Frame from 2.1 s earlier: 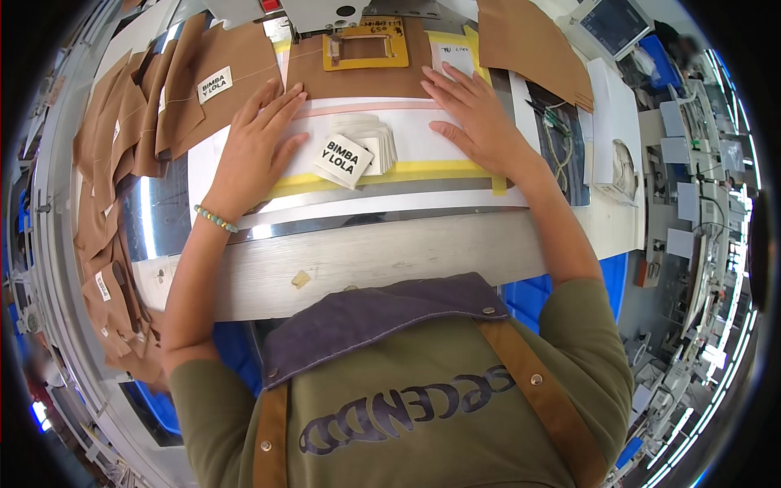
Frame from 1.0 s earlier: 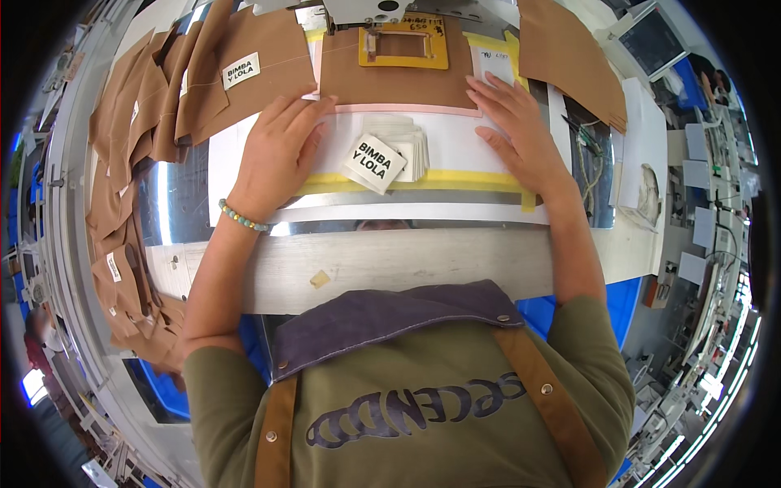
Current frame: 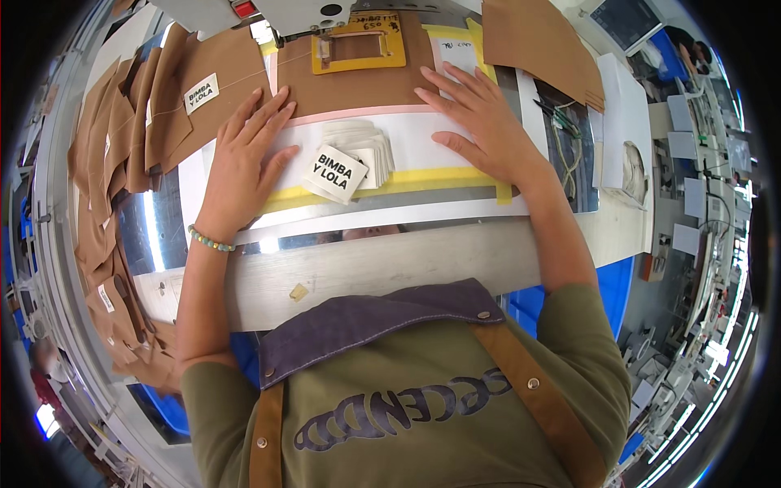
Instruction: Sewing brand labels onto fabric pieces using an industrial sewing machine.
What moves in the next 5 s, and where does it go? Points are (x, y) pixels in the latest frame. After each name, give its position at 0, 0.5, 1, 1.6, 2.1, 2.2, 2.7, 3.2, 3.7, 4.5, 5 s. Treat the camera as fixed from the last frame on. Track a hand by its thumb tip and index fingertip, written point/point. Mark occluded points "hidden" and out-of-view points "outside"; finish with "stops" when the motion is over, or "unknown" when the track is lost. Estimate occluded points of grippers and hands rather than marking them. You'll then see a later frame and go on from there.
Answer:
white BIMBA Y LOLA label: (336, 173) (336, 173) (336, 173) (359, 155) (351, 99) (343, 96) (347, 56) (350, 55) (360, 54) (349, 54) (351, 54)
left hand: (290, 148)/(291, 99) (294, 152)/(294, 104) (296, 177)/(297, 105) (344, 188)/(349, 124) (338, 120)/(339, 87) (337, 112)/(339, 87) (317, 100)/(313, 65) (340, 106)/(341, 61) (345, 100)/(343, 60) (310, 92)/(309, 55) (310, 94)/(313, 56)
right hand: (434, 135)/(419, 91) (437, 134)/(422, 93) (404, 168)/(401, 117) (377, 178)/(362, 128) (367, 133)/(351, 88) (370, 120)/(347, 86) (374, 65)/(364, 60) (378, 68)/(369, 59) (381, 82)/(384, 56) (369, 76)/(352, 62) (368, 78)/(350, 62)

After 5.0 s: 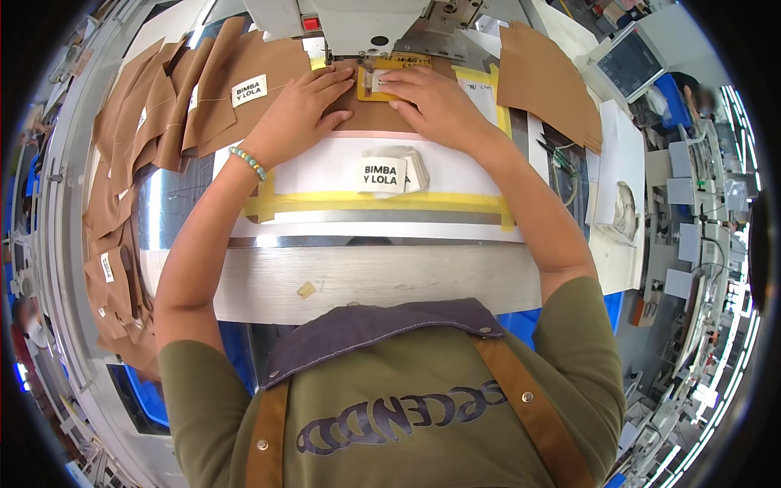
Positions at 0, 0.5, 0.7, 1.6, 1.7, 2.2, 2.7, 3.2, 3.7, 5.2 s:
brown fabric piece: (378, 105) (376, 87) (377, 88) (369, 98) (362, 100) (366, 101) (367, 100) (365, 86) (352, 86) (230, 76)
white BIMBA Y LOLA label: (383, 82) (382, 66) (383, 68) (362, 76) (360, 76) (361, 76) (363, 76) (358, 64) (355, 64) (228, 76)
left hand: (341, 112)/(350, 78) (336, 110)/(343, 78) (338, 112)/(344, 80) (349, 111)/(356, 83) (350, 110)/(356, 81) (352, 110)/(360, 83) (350, 106)/(362, 82) (343, 93)/(344, 64) (299, 106)/(307, 68) (214, 126)/(228, 89)
right hand: (395, 106)/(381, 89) (390, 90)/(380, 72) (394, 92)/(386, 75) (429, 76)/(425, 68) (436, 72)/(432, 65) (435, 75)/(431, 67) (444, 73)/(439, 69) (442, 80)/(434, 70) (412, 106)/(412, 79) (518, 91)/(512, 79)

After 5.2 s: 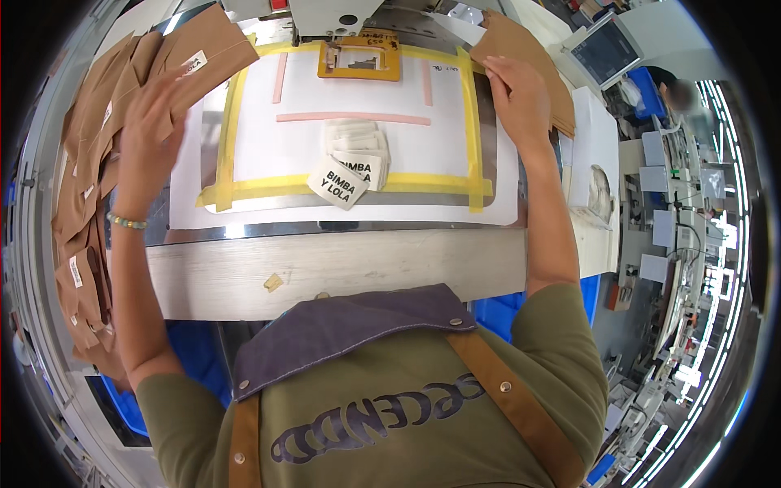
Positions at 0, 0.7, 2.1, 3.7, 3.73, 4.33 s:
brown fabric piece: (519, 61) (385, 77) (349, 84) stops
white BIMBA Y LOLA label: (337, 183) (337, 183) (337, 183) (336, 189) (337, 188) (351, 158)
left hand: (177, 115)/(192, 76) (327, 108)/(330, 104) (283, 136)/(295, 92) (308, 192)/(322, 145) (315, 204)/(331, 154) (347, 188)/(352, 116)
right hand: (489, 74)/(483, 62) (438, 115)/(429, 105) (408, 143)/(405, 99) (363, 206)/(365, 170) (352, 214)/(356, 179) (365, 183)/(361, 145)

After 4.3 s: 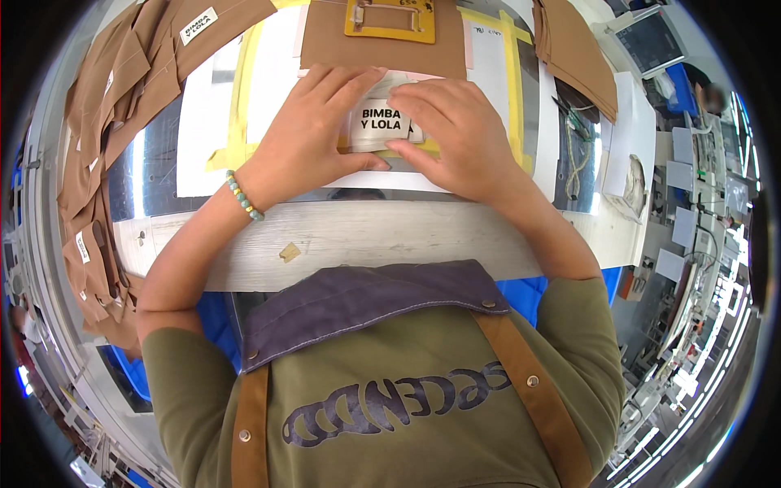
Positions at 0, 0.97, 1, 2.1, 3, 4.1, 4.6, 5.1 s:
brown fabric piece: (383, 44) (383, 44) (383, 44) (385, 47) (386, 48) (361, 34) (371, 24) (389, 28)
white BIMBA Y LOLA label: (381, 120) (382, 95) (381, 98) (379, 18) (379, 20) (380, 10) (388, 2) (390, 4)
stack of white brand labels: (388, 129) (377, 110) stops
left hand: (374, 151)/(384, 74) (368, 121)/(366, 77) (367, 124)/(365, 79) (357, 69)/(371, 29) (353, 56)/(353, 18) outside/(572, 485) outside/(562, 460) (326, 53)/(326, 20)
right hand: (396, 147)/(393, 106) (400, 123)/(386, 81) (401, 124)/(386, 83) (400, 37)/(393, 28) (405, 45)/(382, 28) (418, 31)/(383, 16) (420, 30)/(398, 9) (494, 20)/(488, 9)

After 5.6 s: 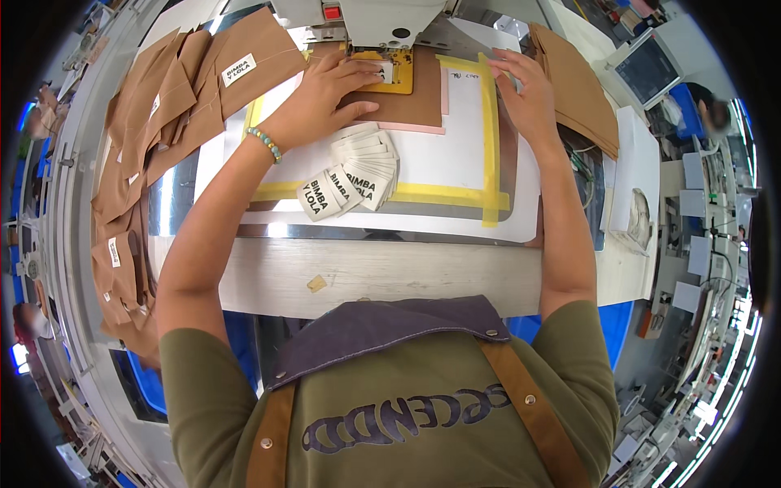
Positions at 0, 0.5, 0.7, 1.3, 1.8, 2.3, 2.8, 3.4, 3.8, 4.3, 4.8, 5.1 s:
brown fabric piece: (388, 98) (387, 100) (387, 98) (380, 82) (373, 80) (403, 92) (391, 97) (369, 74) (348, 97) (271, 76) stops
white BIMBA Y LOLA label: (378, 73) (378, 74) (380, 72) (373, 57) (373, 57) (407, 75) (395, 75) (381, 76) (345, 94) (271, 76) stops
left hand: (367, 106)/(375, 78) (365, 105)/(376, 79) (367, 103)/(377, 79) (339, 78)/(337, 46) (322, 94)/(326, 58) (357, 89)/(354, 80) (286, 114)/(283, 106) (350, 117)/(345, 115) (287, 135)/(289, 129) (203, 123)/(207, 88) (180, 464)/(191, 458) (194, 450)/(210, 448)
right hand: (495, 73)/(490, 61) (493, 73)/(489, 64) (495, 76)/(488, 65) (458, 99)/(448, 83) (450, 111)/(437, 88) (450, 123)/(453, 107) (468, 129)/(469, 110) (443, 127)/(446, 104) (450, 127)/(443, 117) (574, 110)/(573, 103) (567, 113)/(570, 102) (598, 82)/(599, 71)

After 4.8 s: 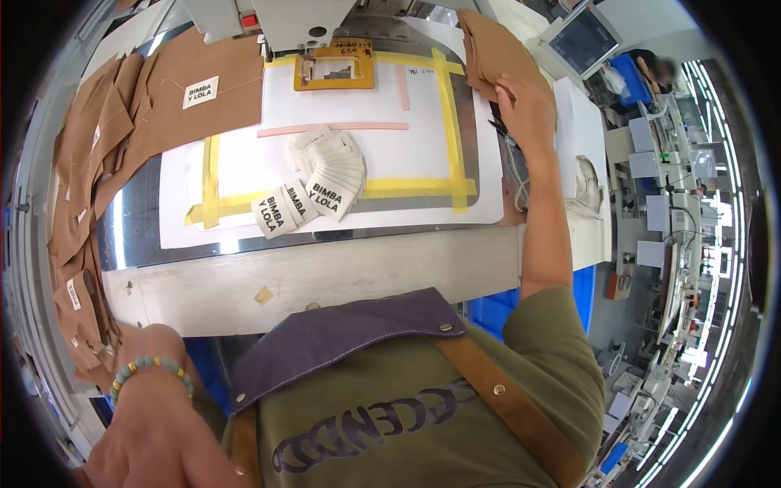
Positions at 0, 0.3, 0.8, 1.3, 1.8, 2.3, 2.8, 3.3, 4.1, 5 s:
brown fabric piece: (503, 61) (500, 43) (416, 78) (410, 96) (382, 120) (391, 114) (345, 88) (330, 90) (330, 96) (327, 100)
left hand: outside/(167, 487) (171, 480)/(179, 472) (342, 132)/(345, 110) (326, 108)/(334, 103) (282, 113)/(293, 100) (300, 109)/(309, 104) (276, 121)/(286, 112) (268, 149)/(277, 108) (264, 154)/(270, 110) (260, 165)/(267, 124)
right hand: (501, 92)/(503, 80) (530, 56)/(530, 46) (362, 121)/(355, 119) (497, 68)/(492, 53) (467, 85)/(483, 53) (385, 217)/(384, 180) (414, 113)/(407, 100) (392, 150)/(390, 108) (396, 156)/(392, 111) (401, 152)/(389, 114)

